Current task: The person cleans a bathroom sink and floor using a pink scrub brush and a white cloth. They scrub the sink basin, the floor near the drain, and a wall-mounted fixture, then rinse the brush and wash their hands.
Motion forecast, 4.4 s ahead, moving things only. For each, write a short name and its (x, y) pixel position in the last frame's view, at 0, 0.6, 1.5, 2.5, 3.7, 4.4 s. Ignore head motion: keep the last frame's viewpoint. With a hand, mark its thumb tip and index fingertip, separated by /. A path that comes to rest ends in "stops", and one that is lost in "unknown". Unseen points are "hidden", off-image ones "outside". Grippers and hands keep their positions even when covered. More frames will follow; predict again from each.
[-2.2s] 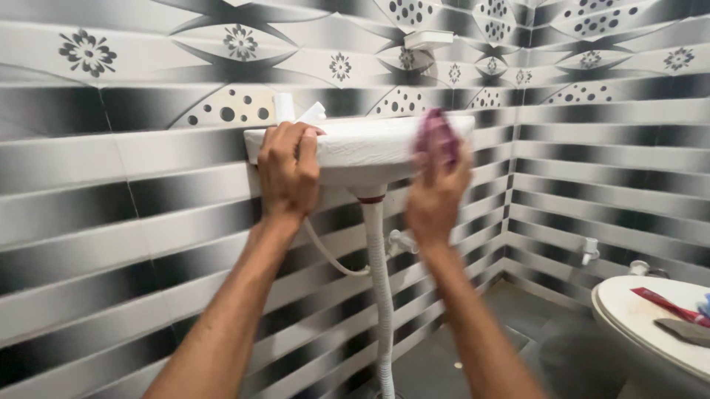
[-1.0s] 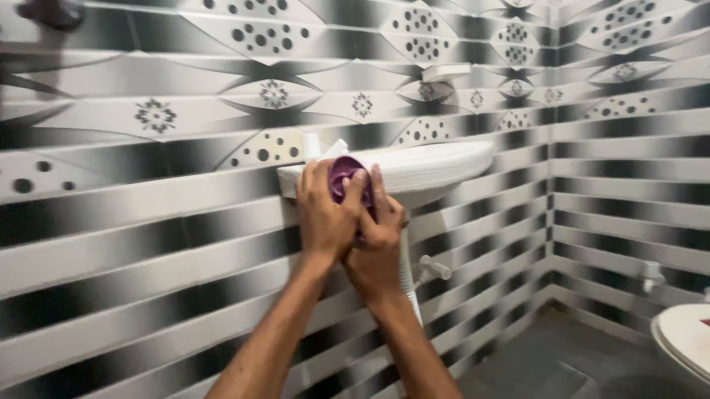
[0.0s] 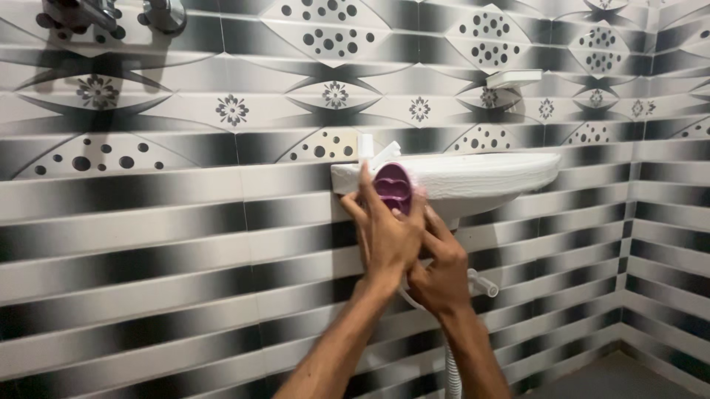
pink scrub brush: (393, 190) (330, 194) (550, 196) (500, 175) (512, 209) (468, 181)
left hand: (421, 191)/(360, 160) (336, 170)/(312, 172) (532, 222)/(558, 163) (542, 181)/(561, 150) (502, 226)/(541, 212) (466, 204)/(486, 154)
right hand: (402, 244)/(400, 212) (492, 250)/(488, 217) (517, 243)/(544, 209) (561, 263)/(575, 235) (564, 264)/(570, 240) (554, 259)/(560, 235)

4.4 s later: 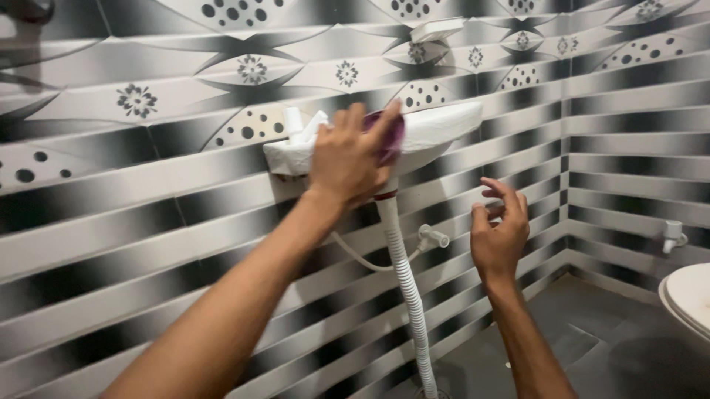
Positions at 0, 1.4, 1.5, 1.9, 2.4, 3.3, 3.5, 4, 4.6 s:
pink scrub brush: (385, 135) (402, 148) (384, 151) (408, 103) (419, 85) (343, 175) (335, 170) (314, 177) (306, 153)
left hand: (389, 160)/(397, 103) (410, 181)/(407, 174) (404, 192)/(402, 183) (330, 215)/(292, 174) (329, 229)/(269, 207) (267, 246)/(261, 214) (278, 244)/(281, 224) (263, 238)/(273, 218) (267, 254)/(280, 228)
right hand: (479, 204)/(483, 180) (394, 156)/(384, 118) (384, 172)/(372, 136) (428, 138)/(419, 126) (431, 134)/(436, 123) (355, 213)/(366, 207) (355, 211)/(344, 208) (344, 220)/(332, 211) (335, 194)/(328, 175)

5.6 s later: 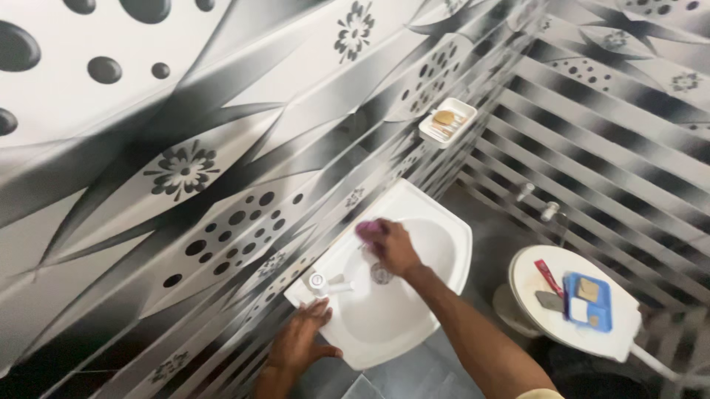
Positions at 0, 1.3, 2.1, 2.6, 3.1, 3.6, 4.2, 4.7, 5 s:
pink scrub brush: (372, 234) (374, 300) (405, 264) (405, 264) (405, 264) (405, 264) (405, 264) (405, 264) (411, 256)
white tap knob: (316, 280) (331, 271) (330, 274) (331, 277) (336, 272) stops
left hand: (341, 355)/(328, 309) (335, 276)/(331, 272) (338, 271)/(335, 277) (340, 270)/(336, 276) (347, 298)/(347, 290) (378, 257)/(382, 261) (367, 287)/(378, 286) (371, 268)/(381, 270) (368, 261)/(369, 272)
right hand: (373, 246)/(363, 229) (380, 284)/(374, 280) (365, 264)/(361, 280) (375, 257)/(369, 269) (368, 259)/(372, 268) (379, 264)/(378, 264) (372, 255)/(375, 261) (377, 272)/(373, 283) (403, 258)/(426, 251)

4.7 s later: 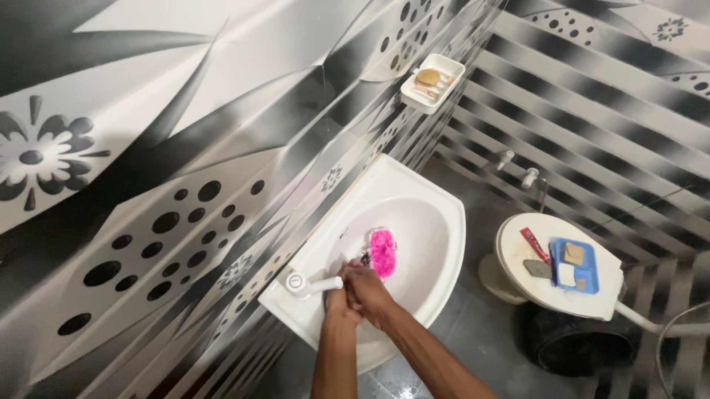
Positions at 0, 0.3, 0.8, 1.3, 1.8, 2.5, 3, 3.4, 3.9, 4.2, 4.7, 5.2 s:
pink scrub brush: (382, 253) (380, 255) (347, 283) (351, 284) (351, 277) (344, 291) (352, 275) (331, 288) (336, 318) (335, 331) (329, 310) (331, 299)
left hand: (342, 262)/(354, 264) (337, 256)/(339, 269) (367, 316)/(354, 282) (366, 322)/(357, 289) (351, 318)/(356, 298) (306, 269)/(286, 266) (307, 268)/(285, 268) (305, 269)/(285, 269) (308, 270)/(285, 265) stops
right hand: (349, 268)/(344, 281) (377, 248)/(402, 238) (360, 283)/(365, 279) (364, 283)/(368, 280) (358, 277)/(367, 274) (349, 287)/(363, 288) (358, 270)/(371, 266) (341, 276)/(358, 271) (345, 298)/(354, 295) (341, 304)/(350, 296) (331, 290)/(346, 292) (340, 276)/(348, 283)

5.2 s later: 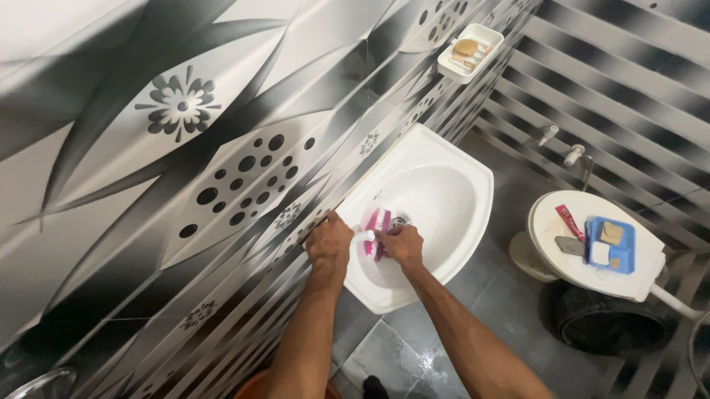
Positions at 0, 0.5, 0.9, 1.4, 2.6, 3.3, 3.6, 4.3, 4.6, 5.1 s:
pink scrub brush: (377, 233) (384, 233) (381, 242) (386, 239) (387, 245) (388, 252) (391, 251) (376, 228) stops
right hand: (376, 233)/(383, 241) (381, 232)/(386, 235) (382, 248)/(393, 251) (397, 259)/(401, 252) (400, 247)/(391, 234) (402, 244)/(395, 236) (406, 245)/(396, 235) (394, 223)/(385, 224) (379, 212)/(390, 226) (370, 226)/(391, 227)

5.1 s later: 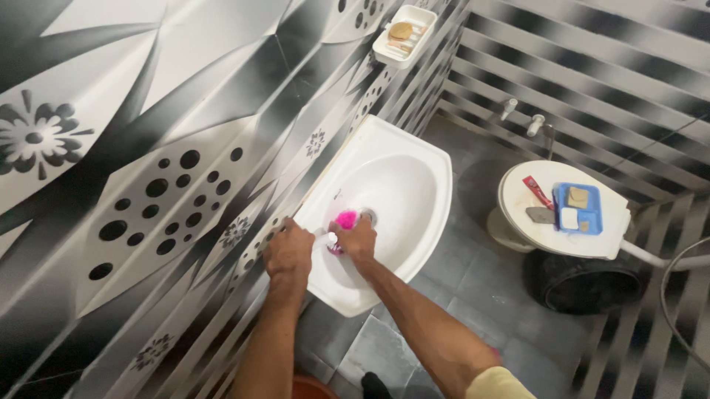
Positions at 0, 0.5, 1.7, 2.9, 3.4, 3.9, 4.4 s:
pink scrub brush: (343, 228) (352, 237) (621, 264) (611, 248) stops
white tap knob: (290, 242) (285, 245) hidden hidden (304, 249) (301, 252) (307, 251)
left hand: (304, 231)/(287, 229) (301, 233)/(283, 233) (567, 238)/(560, 206) (566, 231)/(562, 203) (370, 229)/(353, 214) (308, 244)/(303, 243) (321, 239)/(315, 238)
right hand: (332, 225)/(356, 222) (350, 241)/(362, 231) (627, 257)/(620, 260) (587, 226)/(609, 212) (459, 265)/(457, 240) (363, 241)/(351, 238) (355, 246)/(351, 243)

